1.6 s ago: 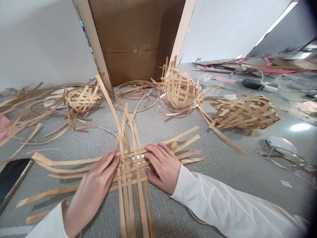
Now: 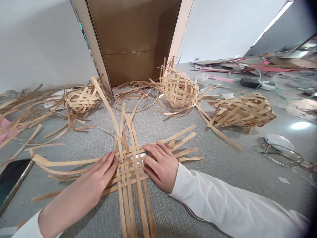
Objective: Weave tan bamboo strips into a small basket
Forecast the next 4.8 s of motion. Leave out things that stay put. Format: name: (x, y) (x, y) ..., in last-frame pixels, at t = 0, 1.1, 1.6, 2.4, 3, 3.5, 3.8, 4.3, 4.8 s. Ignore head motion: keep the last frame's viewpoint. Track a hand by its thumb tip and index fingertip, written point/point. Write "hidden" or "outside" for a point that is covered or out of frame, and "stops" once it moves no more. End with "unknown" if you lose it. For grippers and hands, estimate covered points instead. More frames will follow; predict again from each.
right hand: (146, 166)/(146, 164) (146, 165)/(144, 162) (146, 165)/(143, 162) (146, 178)/(143, 163) (145, 176)/(143, 164) (142, 173)/(141, 159) (142, 166)/(143, 158) (138, 169)/(142, 157) (138, 169)/(142, 157)

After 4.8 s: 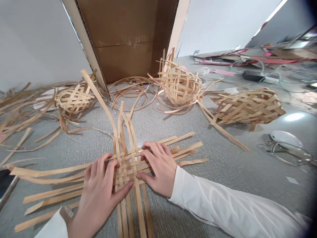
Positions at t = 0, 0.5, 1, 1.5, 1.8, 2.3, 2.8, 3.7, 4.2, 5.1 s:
left hand: (129, 180)/(119, 170) (126, 180)/(119, 162) (127, 179)/(119, 160) (126, 179)/(119, 161) (128, 179)/(119, 162) (126, 178)/(120, 163) (128, 174)/(120, 160) (126, 174)/(121, 162) (126, 174)/(122, 163) (126, 174)/(124, 155)
right hand: (138, 174)/(142, 161) (139, 168)/(140, 153) (133, 173)/(138, 154) (131, 176)/(137, 156) (131, 177)/(137, 158) (131, 174)/(135, 159) (133, 170)/(130, 158) (132, 172)/(130, 159) (131, 171)/(130, 159) (133, 166)/(131, 154)

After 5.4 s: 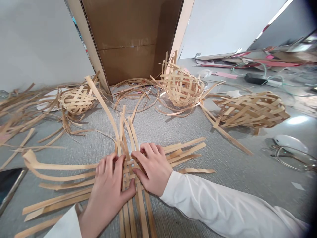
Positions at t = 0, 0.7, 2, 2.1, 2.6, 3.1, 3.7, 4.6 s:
left hand: (128, 177)/(126, 159) (123, 178)/(120, 162) (127, 172)/(124, 165) (127, 172)/(124, 165) (125, 174)/(125, 169) (125, 173)/(125, 168) (125, 173)/(125, 171) (127, 174)/(126, 168)
right hand: (136, 168)/(134, 158) (142, 163)/(135, 157) (132, 171)/(133, 162) (130, 170)/(133, 162) (130, 171)/(131, 162) (130, 170)/(131, 162) (130, 170)/(132, 163) (139, 170)/(138, 162)

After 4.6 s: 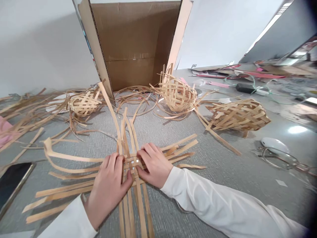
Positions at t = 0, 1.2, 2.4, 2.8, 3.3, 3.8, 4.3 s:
left hand: (127, 169)/(127, 163) (129, 169)/(127, 163) (127, 169)/(125, 157) (127, 169)/(125, 158) (122, 169)/(124, 158) (105, 175)/(119, 162) (115, 170)/(120, 161)
right hand: (138, 166)/(138, 159) (142, 166)/(139, 160) (133, 167)/(136, 156) (134, 167)/(135, 156) (136, 163)/(136, 158) (144, 161)/(138, 158) (142, 161)/(138, 158)

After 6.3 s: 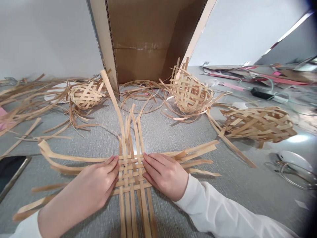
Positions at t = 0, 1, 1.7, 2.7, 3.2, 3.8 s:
left hand: (114, 175)/(125, 171) (114, 180)/(125, 165) (116, 183)/(122, 165) (112, 185)/(123, 165) (113, 187)/(122, 165) (114, 184)/(122, 166)
right hand: (144, 170)/(142, 161) (145, 179)/(142, 163) (143, 177)/(142, 162) (145, 185)/(142, 163) (145, 185)/(142, 163) (145, 182)/(142, 162)

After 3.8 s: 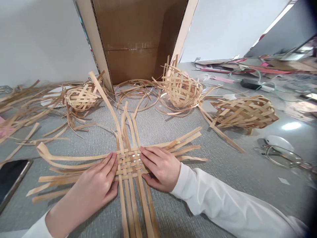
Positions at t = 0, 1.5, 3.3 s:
flat woven bamboo strip base: (129, 164) (128, 171) (132, 153)
left hand: (114, 178)/(121, 162) (114, 207)/(130, 199) (132, 153)/(139, 150)
right hand: (143, 174)/(139, 157) (148, 193)/(140, 185) (139, 151)/(140, 158)

